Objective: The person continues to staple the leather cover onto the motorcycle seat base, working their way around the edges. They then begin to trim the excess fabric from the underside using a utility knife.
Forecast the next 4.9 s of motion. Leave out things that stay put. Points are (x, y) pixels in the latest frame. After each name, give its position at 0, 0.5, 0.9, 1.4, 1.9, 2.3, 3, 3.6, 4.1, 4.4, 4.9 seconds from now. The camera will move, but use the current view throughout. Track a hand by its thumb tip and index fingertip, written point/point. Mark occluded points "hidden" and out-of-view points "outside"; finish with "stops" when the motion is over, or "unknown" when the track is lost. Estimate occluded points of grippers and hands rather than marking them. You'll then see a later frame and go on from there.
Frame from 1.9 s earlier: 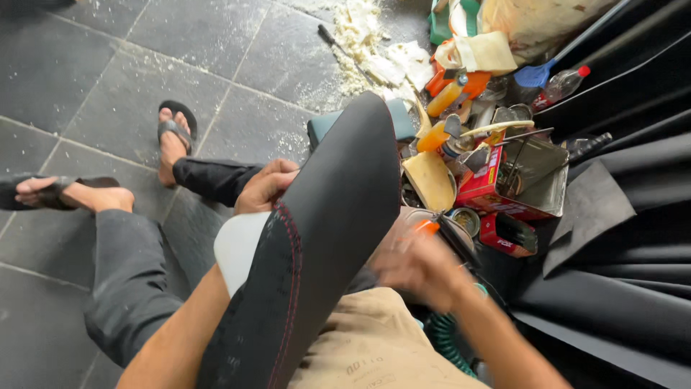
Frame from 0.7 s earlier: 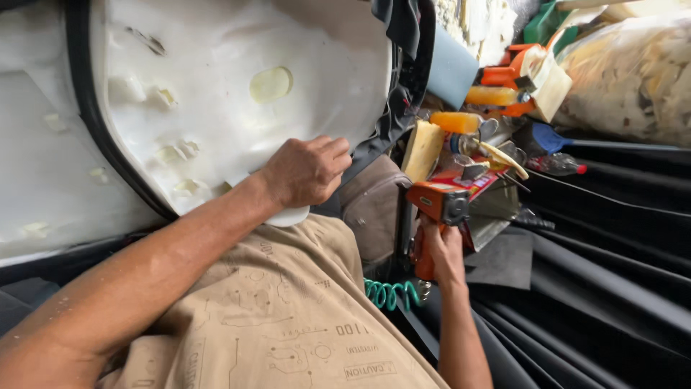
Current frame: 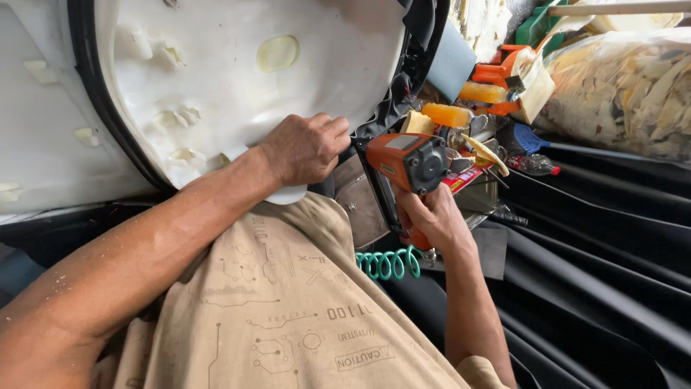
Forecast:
black motorcycle seat with red stitching: (248, 86) (256, 84) (251, 90) (252, 89) (253, 82) (259, 81) (259, 72) outside hidden hidden hidden
orange pneumatic staple gun: (404, 175) (397, 190) (396, 202) (389, 207) (399, 219) (374, 210) (410, 214) (391, 219) stops
left hand: (332, 156)/(334, 157) (333, 155)/(334, 155) (333, 151)/(334, 154) (340, 148)/(335, 149) (338, 142)/(332, 143) (340, 144)/(335, 142) (360, 123)/(344, 122) (358, 95)/(353, 30) unknown
right hand: (393, 201)/(405, 235) (385, 211)/(392, 245) (378, 222)/(387, 259) (371, 230)/(379, 268) (389, 239)/(383, 252) (361, 233)/(363, 264) (399, 224)/(409, 220) (374, 174)/(386, 157) (353, 76)/(308, 47) (557, 73)/(501, 6) outside

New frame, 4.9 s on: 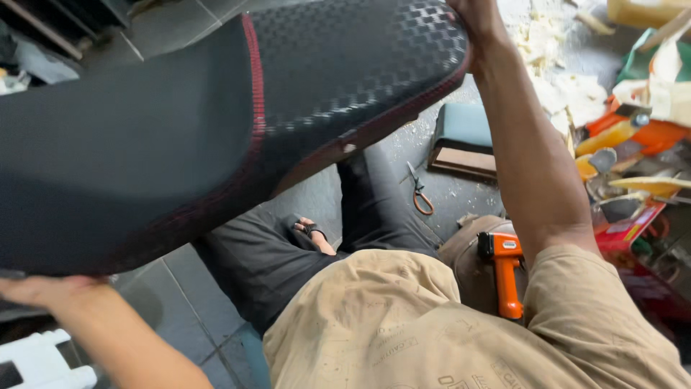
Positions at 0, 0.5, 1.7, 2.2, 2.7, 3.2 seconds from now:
black motorcycle seat with red stitching: (205, 130) (248, 212) (205, 127) (268, 238) (254, 222) (253, 203)
left hand: outside/(9, 218) (109, 361)/(123, 325) outside outside (141, 201)/(172, 199) (186, 225)/(192, 198)
right hand: outside (484, 53)/(442, 63) outside (448, 89)/(432, 74) (323, 254)/(307, 195) (283, 171)/(301, 131)

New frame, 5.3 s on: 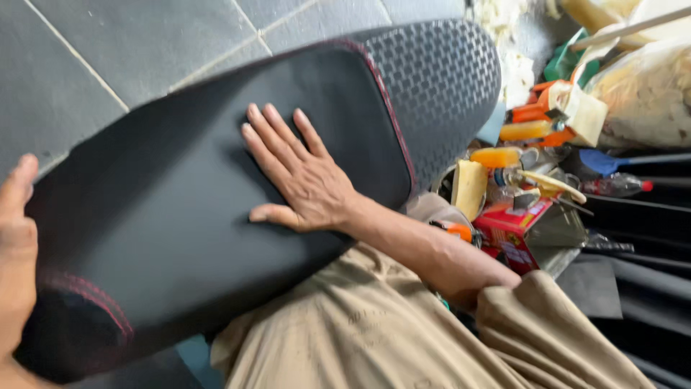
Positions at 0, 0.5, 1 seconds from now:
black motorcycle seat with red stitching: (259, 194) (273, 146) (355, 148)
right hand: (250, 224)/(247, 137) (252, 173)/(247, 88) (440, 102)/(465, 42)

